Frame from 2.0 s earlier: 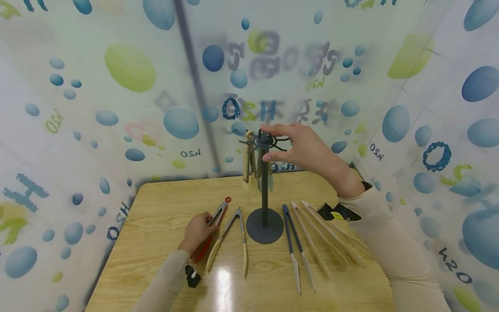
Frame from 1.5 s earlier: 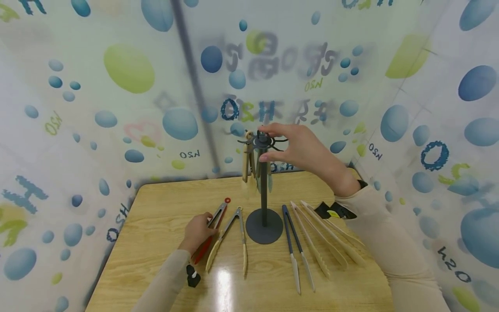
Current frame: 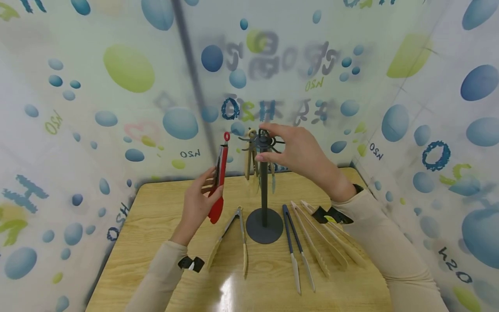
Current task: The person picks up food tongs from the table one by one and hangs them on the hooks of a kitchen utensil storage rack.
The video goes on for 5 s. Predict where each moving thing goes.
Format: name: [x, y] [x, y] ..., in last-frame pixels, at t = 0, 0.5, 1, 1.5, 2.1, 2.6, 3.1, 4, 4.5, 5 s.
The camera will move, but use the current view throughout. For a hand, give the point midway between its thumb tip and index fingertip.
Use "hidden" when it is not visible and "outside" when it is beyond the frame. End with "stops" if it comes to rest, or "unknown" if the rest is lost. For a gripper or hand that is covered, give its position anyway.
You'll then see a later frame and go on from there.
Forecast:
red silicone tongs: [220, 179] [225, 175] [230, 175] [234, 177] [243, 176] [246, 176] [247, 175] stops
left hand: [216, 177] [220, 176] [223, 177] [228, 178] [237, 178] [240, 178] [241, 177] [233, 177] [221, 194] [233, 219]
right hand: [254, 143] [254, 143] [254, 143] [254, 143] [254, 143] [255, 143] [258, 143] [258, 152] [264, 150] [265, 153]

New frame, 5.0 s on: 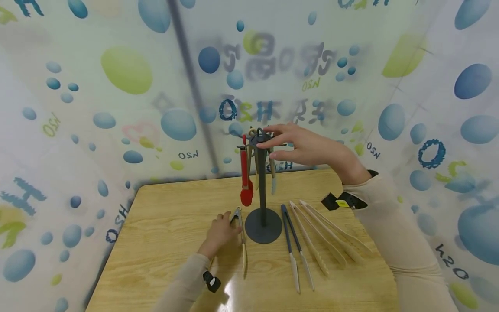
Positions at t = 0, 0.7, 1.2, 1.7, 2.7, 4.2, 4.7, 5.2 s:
cream and steel tongs: [236, 237] [240, 237] [240, 237] [234, 230] [223, 182] [242, 180] [244, 181] [246, 178]
left hand: [232, 220] [236, 231] [235, 227] [231, 215] [219, 180] [233, 180] [236, 179] [235, 174]
right hand: [262, 153] [259, 153] [254, 146] [255, 143] stops

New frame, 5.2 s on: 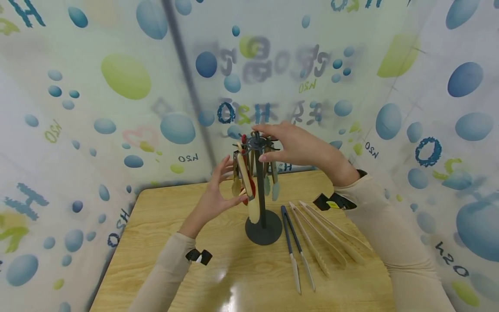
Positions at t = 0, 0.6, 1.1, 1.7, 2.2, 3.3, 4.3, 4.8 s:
pale pink tongs with beige tips: [334, 232] [334, 232] [334, 232] [334, 232] [334, 232] [324, 225] [316, 176] [298, 156]
left hand: [233, 176] [248, 139] [253, 142] stops
right hand: [252, 144] [253, 140] [252, 139] [251, 139] [278, 132] [312, 213] [305, 164] [291, 149]

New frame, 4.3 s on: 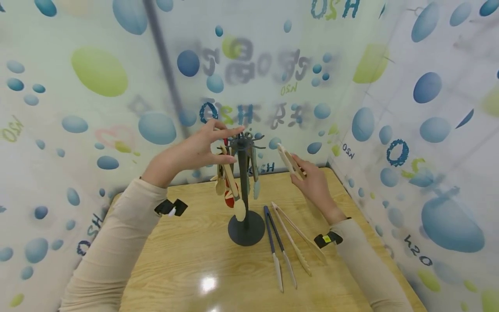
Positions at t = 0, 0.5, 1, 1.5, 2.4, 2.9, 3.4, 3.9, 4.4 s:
pale pink tongs with beige tips: [299, 176] [282, 156] [270, 161] [266, 164] [260, 163] stops
right hand: [288, 165] [275, 149] [265, 155] [259, 156] [254, 155] [254, 155] [252, 155] [253, 158] [276, 195]

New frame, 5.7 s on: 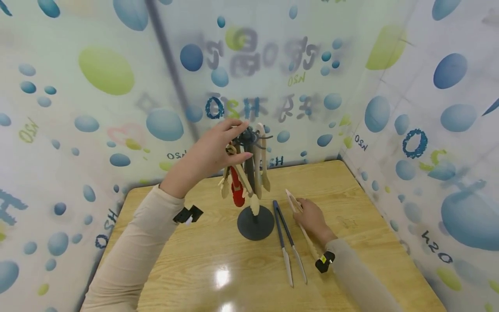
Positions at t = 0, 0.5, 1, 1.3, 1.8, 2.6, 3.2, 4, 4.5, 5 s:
pale pink tongs with beige tips: [305, 226] [304, 199] [295, 171] [288, 168] [285, 168] [274, 165] [270, 165] [270, 164] [269, 162] [264, 158]
right hand: [291, 206] [295, 183] [288, 155] [282, 152] [278, 152] [270, 151] [264, 152] [263, 151] [260, 150] [268, 169]

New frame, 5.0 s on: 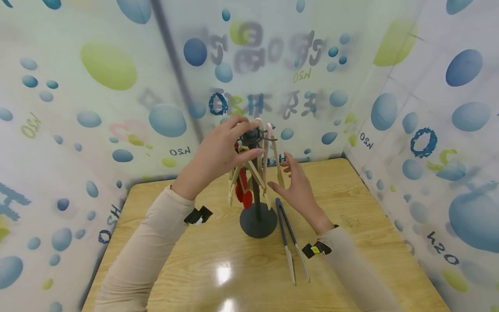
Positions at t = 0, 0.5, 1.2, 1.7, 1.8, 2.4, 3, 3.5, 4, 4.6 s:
blue tongs with gray tips: [292, 240] [292, 240] [290, 240] [291, 239] [292, 237] [299, 216] [301, 172] [299, 163] [297, 162] [294, 161]
right hand: [273, 168] [279, 192] [277, 213] [278, 212] [281, 210] [285, 187] [288, 150] [286, 141] [284, 141] [281, 140]

